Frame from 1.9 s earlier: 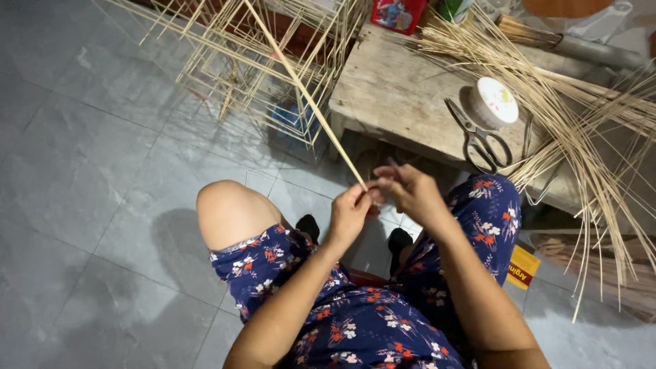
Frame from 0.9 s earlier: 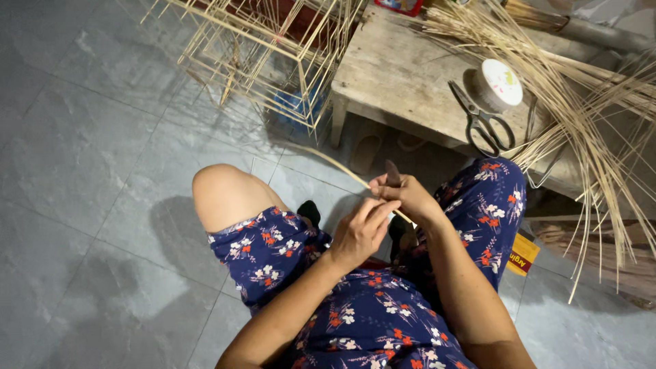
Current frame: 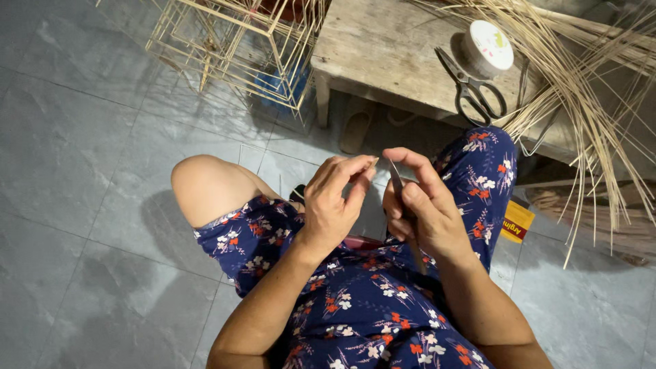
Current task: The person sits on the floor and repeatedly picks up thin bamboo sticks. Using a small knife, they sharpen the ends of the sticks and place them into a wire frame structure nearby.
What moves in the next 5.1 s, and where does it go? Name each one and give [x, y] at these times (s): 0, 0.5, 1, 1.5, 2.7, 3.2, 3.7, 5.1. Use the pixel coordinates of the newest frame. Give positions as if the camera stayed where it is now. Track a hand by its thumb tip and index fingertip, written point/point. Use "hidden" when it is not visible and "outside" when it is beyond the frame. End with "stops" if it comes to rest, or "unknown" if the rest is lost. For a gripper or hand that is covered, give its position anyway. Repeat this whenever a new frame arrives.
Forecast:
small knife with wooden handle: [407, 215] [406, 222] [405, 222] [402, 220] [372, 235] [392, 207] [387, 203] [369, 208]
long thin bamboo strip: [369, 165] [376, 166] [374, 168] [375, 174] [333, 161] [388, 168] [360, 128] [329, 113]
left hand: [370, 169]/[368, 156] [375, 173]/[371, 161] [369, 176]/[371, 163] [369, 174]/[368, 164] [317, 104]/[323, 106] [358, 153]/[367, 145] [352, 139]/[358, 135] [336, 129]/[342, 130]
right hand: [409, 187]/[390, 155] [404, 186]/[390, 163] [401, 183]/[389, 167] [396, 179]/[386, 165] [335, 192]/[333, 192] [362, 158]/[359, 159] [357, 153]/[352, 154] [346, 173]/[342, 176]

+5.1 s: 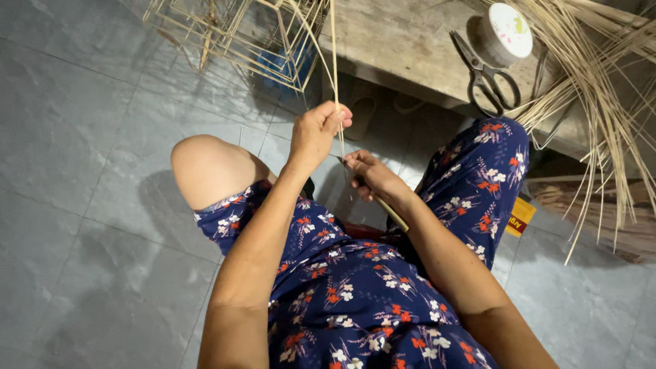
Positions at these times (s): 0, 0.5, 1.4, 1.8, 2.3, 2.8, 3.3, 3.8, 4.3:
small knife with wooden handle: [373, 195] [370, 198] [373, 208] [397, 159] [523, 128] outside [513, 159] [386, 176] [375, 169]
long thin bamboo strip: [336, 92] [315, 71] [243, 55] [262, 74] [261, 74] [271, 87] [273, 64] [203, 74] [282, 110]
thin bamboo sliver: hidden hidden [198, 20] [280, 85] [352, 58] [651, 116] hidden hidden hidden
left hand: [343, 110]/[349, 112] [325, 89]/[331, 94] [236, 35]/[244, 27] [293, 96]/[296, 84] [307, 117]/[304, 96] [318, 130]/[314, 113] [353, 133]/[353, 120] [206, 82]/[200, 60] [271, 175]/[275, 148]
right hand: [350, 158]/[346, 160] [346, 165]/[342, 168] [340, 181]/[344, 175] [370, 152]/[366, 141] [527, 101]/[519, 73] [653, 131]/outside [439, 160]/[433, 152] [361, 175]/[364, 170] [347, 179]/[347, 179]

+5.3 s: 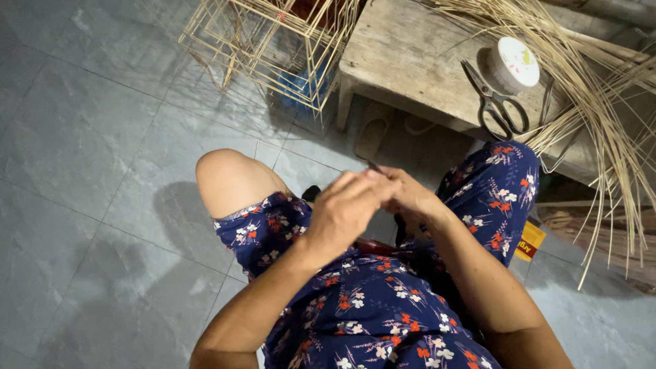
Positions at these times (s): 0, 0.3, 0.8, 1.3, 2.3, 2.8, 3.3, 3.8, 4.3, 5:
small knife with wooden handle: [395, 190] [422, 204] [429, 228] [427, 231] [421, 225] [416, 222] [417, 218] [422, 221] [390, 241] [399, 227]
long thin bamboo strip: hidden hidden [390, 181] [389, 183] [395, 174] [395, 170] [390, 169] [386, 178] [357, 180] [357, 165]
left hand: [380, 197]/[396, 180] [387, 180]/[397, 150] [388, 187]/[393, 166] [388, 189]/[395, 169] [382, 180]/[397, 160] [377, 179]/[394, 159] [375, 178]/[384, 164] [375, 174]/[375, 143] [362, 145]/[364, 142] [368, 135]/[377, 132]
right hand: [370, 182]/[361, 179] [433, 162]/[397, 145] [422, 192]/[404, 163] [419, 194]/[403, 170] [415, 189]/[405, 167] [414, 180]/[403, 165] [410, 174]/[399, 163] [405, 173]/[400, 164] [352, 195]/[349, 190] [363, 185]/[362, 183]

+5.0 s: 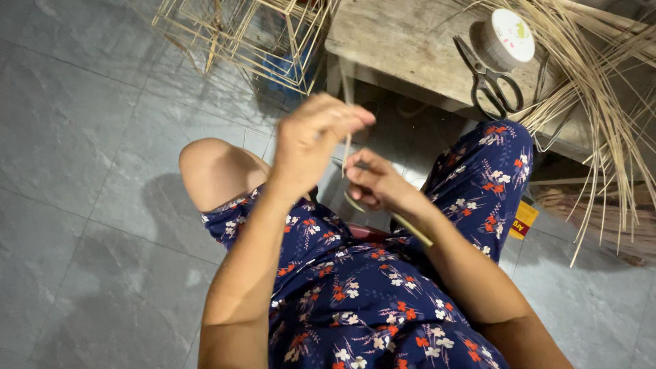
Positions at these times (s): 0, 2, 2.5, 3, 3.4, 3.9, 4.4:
small knife with wooden handle: [392, 213] hidden [623, 105] [557, 107] [385, 91] [439, 44] [448, 49]
left hand: [356, 120]/[365, 116] [253, 52]/[256, 42] [350, 110]/[354, 101] [373, 134]/[380, 119] [377, 140]/[382, 140] stops

